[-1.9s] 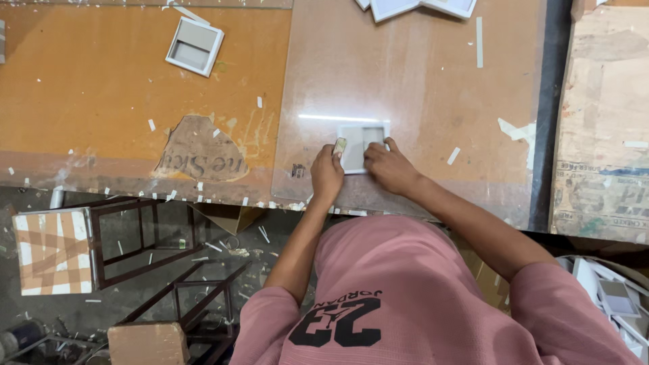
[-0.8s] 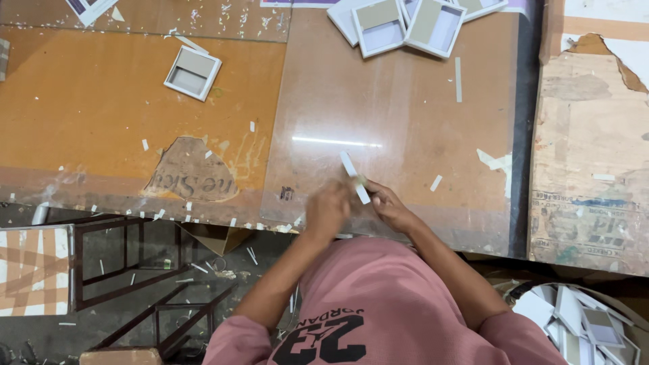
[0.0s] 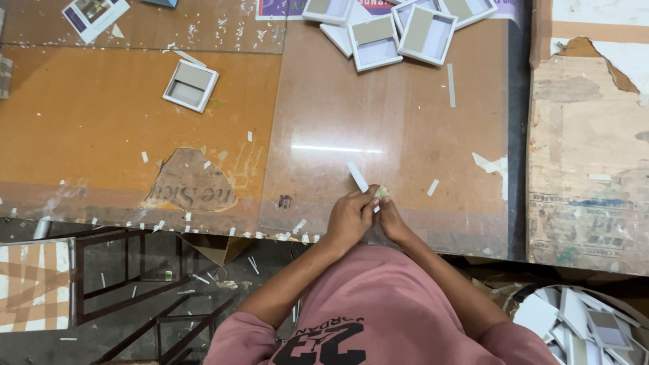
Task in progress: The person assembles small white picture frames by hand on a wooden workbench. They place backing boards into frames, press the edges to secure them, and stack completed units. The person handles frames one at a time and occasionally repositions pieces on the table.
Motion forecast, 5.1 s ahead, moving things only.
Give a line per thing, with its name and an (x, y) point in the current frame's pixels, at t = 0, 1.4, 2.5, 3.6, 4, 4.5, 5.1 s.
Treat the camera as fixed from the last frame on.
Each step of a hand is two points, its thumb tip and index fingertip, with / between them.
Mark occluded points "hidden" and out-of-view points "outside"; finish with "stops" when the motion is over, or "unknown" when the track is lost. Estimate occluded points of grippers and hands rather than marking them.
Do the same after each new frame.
flat pressing stick with taped tip: (378, 195) (365, 205) (364, 168) (360, 199) (317, 221) (313, 223) (321, 180)
small white square frame: (362, 184) (369, 205) (378, 194) (371, 189) (449, 204) hidden hidden
small white square frame: (375, 43) (375, 43) (375, 43) (375, 43) (375, 43) (375, 43) (368, 99)
left hand: (374, 202)/(375, 189) (358, 205)/(373, 192) (356, 175)/(362, 167) (386, 211)/(389, 204) (331, 230)/(340, 219) (329, 231)/(335, 218) (318, 183)/(320, 170)
right hand: (387, 198)/(363, 198) (408, 190)/(363, 184) (385, 205)/(411, 168) (373, 224)/(410, 174) (429, 237)/(478, 216) (494, 224)/(549, 232) (348, 153)/(350, 132)

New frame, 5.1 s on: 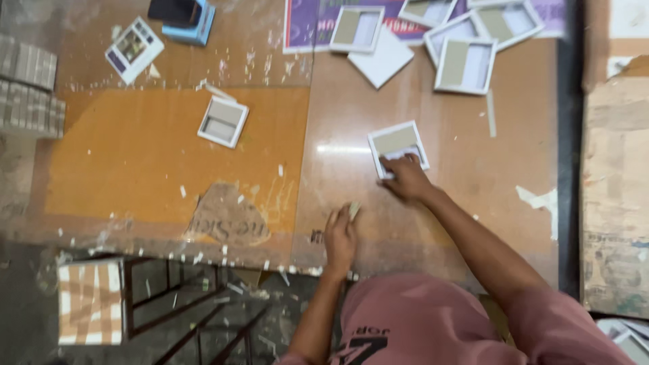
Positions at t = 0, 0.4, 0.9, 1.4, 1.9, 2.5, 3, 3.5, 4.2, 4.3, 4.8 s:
flat pressing stick with taped tip: (351, 214) (380, 185) (374, 225) (366, 200) (360, 234) (366, 203) (359, 217) (360, 220) (408, 206) (410, 218) (366, 162)
small white square frame: (399, 150) (410, 199) (415, 215) (419, 223) (420, 226) (424, 226) (433, 228) (433, 232) (415, 233) (410, 221) (406, 232)
left hand: (348, 217)/(349, 203) (372, 188)/(380, 179) (368, 234)/(376, 224) (380, 213)/(394, 205) (370, 240)/(382, 229) (383, 212)/(393, 207) (378, 220)/(385, 212) (373, 231)/(385, 224) (397, 211)/(411, 194) (397, 231)/(413, 217) (370, 182)/(370, 160)
right hand: (378, 178)/(378, 155) (392, 229)/(385, 201) (396, 240)/(397, 228) (401, 250)/(401, 242) (434, 237)/(423, 225) (395, 245)/(402, 210) (411, 256)/(396, 232) (412, 259)/(396, 240) (408, 205)/(395, 197) (405, 209)/(392, 199) (397, 219)/(391, 199)

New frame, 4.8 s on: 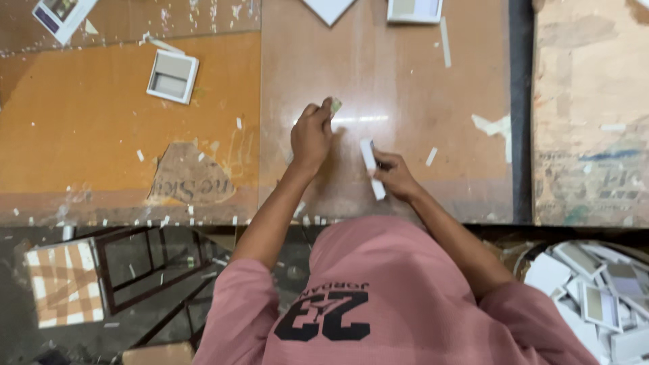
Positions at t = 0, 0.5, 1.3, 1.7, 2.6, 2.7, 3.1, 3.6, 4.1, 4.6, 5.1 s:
flat pressing stick with taped tip: (333, 108) (376, 163) (372, 160) (375, 170) (357, 142) (363, 153) (376, 166) (360, 118) (387, 98) (365, 172) (391, 142)
small white square frame: (372, 169) (362, 144) (371, 140) (378, 153) (375, 154) (381, 150) (373, 156) (393, 160) (405, 132) (396, 134) (397, 135)
left hand: (339, 128)/(336, 106) (361, 172)/(374, 153) (367, 167)/(373, 148) (366, 176)/(375, 158) (364, 147)/(362, 128) (367, 161)/(366, 141) (370, 176)/(380, 163) (366, 130)/(363, 111) (409, 104)/(414, 102) (373, 170)/(381, 166) (413, 155)/(420, 150)
right hand: (372, 167)/(366, 149) (372, 171)/(366, 168) (372, 171)/(367, 161) (386, 159)/(372, 166) (371, 183)/(372, 177) (373, 186)/(376, 178) (371, 189)/(371, 173) (406, 166)/(395, 175) (404, 172)/(438, 117) (399, 168)/(431, 120) (402, 177)/(436, 123)

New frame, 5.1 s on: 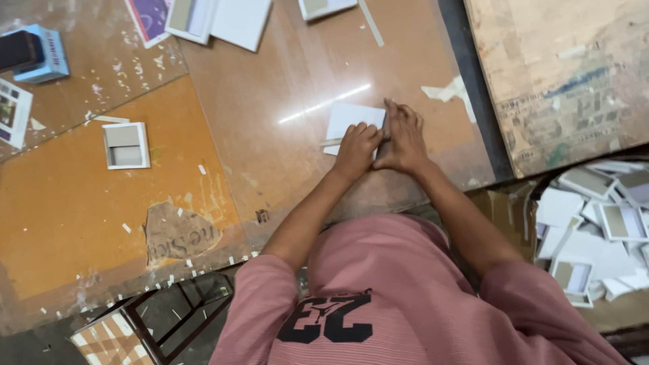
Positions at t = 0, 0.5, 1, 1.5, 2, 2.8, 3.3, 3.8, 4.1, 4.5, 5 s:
flat pressing stick with taped tip: (351, 140) (317, 197) (316, 197) (307, 205) (315, 146) (324, 140) (339, 187) (328, 190) (317, 214) (307, 177) (303, 161)
small white square frame: (354, 131) (549, 174) hidden hidden hidden hidden hidden hidden hidden hidden hidden
small white square frame: (241, 20) (241, 20) (241, 20) (256, 45) (345, 167) (346, 168) (341, 169) (336, 175) (335, 174) (334, 169) (329, 179)
left hand: (376, 146)/(382, 138) (333, 197)/(337, 184) (338, 199)/(337, 187) (320, 192)/(315, 184) (332, 149)/(340, 138) (325, 147)/(323, 139) (362, 197)/(365, 185) (346, 189)/(349, 176) (326, 213)/(330, 204) (308, 180)/(309, 175) (301, 167)/(300, 159)
right hand: (374, 170)/(389, 106) (504, 200)/(566, 200) (393, 110)/(412, 80) (273, 80)/(274, 25) (361, 192)/(362, 135) (360, 197)/(372, 139) (365, 199)/(379, 138) (367, 204)/(346, 160) (359, 203)/(346, 159) (357, 196)/(361, 160) (337, 189)/(335, 176)

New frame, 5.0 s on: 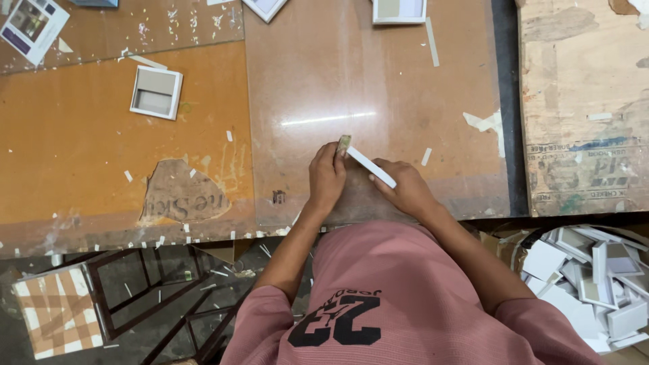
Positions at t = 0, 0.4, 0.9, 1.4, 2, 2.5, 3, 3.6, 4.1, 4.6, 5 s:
flat pressing stick with taped tip: (343, 146) (371, 159) (305, 137) (371, 157) (352, 145) (393, 186) (327, 119) (391, 188) (297, 149) (321, 171) (335, 141)
small white square frame: (370, 166) (365, 158) (366, 167) (359, 148) (363, 164) (364, 165) (364, 163) (351, 168) (356, 167) (351, 156) (357, 165)
left hand: (340, 151)/(340, 143) (364, 170)/(371, 150) (318, 141)/(310, 131) (378, 174)/(373, 147) (354, 148)/(355, 148) (392, 186)/(389, 175) (333, 135)/(328, 127) (386, 193)/(389, 177) (296, 159)/(303, 146) (341, 172)/(344, 168) (337, 145)/(338, 143)
right hand: (373, 178)/(370, 167) (373, 174)/(372, 167) (374, 173)/(367, 161) (375, 180)/(369, 169) (369, 166)/(366, 146) (367, 182)/(364, 155) (376, 178)/(366, 157) (363, 184)/(360, 156) (385, 214)/(361, 168) (364, 189)/(375, 136) (362, 199)/(374, 141)

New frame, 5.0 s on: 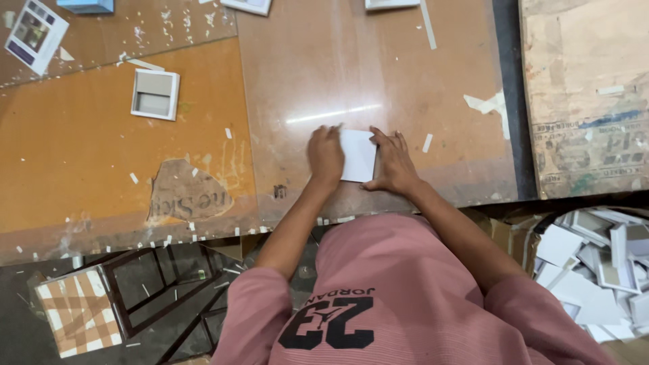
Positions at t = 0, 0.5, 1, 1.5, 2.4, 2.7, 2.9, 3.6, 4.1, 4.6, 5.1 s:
flat pressing stick with taped tip: (333, 131) (338, 165) (304, 203) (311, 191) (326, 166) (321, 139) (336, 131) (342, 146) (357, 197) (373, 155) (310, 116)
small white square frame: (354, 155) (349, 155) (462, 162) (569, 250) stops
small white square frame: (246, 5) (246, 5) (246, 5) (246, 5) (364, 138) (356, 158) (346, 162) (352, 165) (348, 150) (353, 149) (362, 161)
left hand: (335, 135)/(336, 133) (370, 166)/(373, 161) (323, 199)/(323, 191) (318, 116)/(298, 117) (342, 171)/(357, 151) (323, 136)/(323, 128) (335, 135)/(331, 129) (339, 157)/(346, 148) (349, 200)/(357, 180) (354, 178)/(365, 148) (307, 129)/(307, 99)
right hand: (362, 190)/(372, 130) (364, 187)/(385, 123) (443, 198)/(483, 176) (569, 208)/(632, 238) (365, 168)/(359, 150) (371, 153)/(361, 151) (358, 188)/(347, 148) (357, 198)/(345, 146) (359, 170)/(349, 147) (377, 166)/(370, 174) (373, 170)/(374, 175)

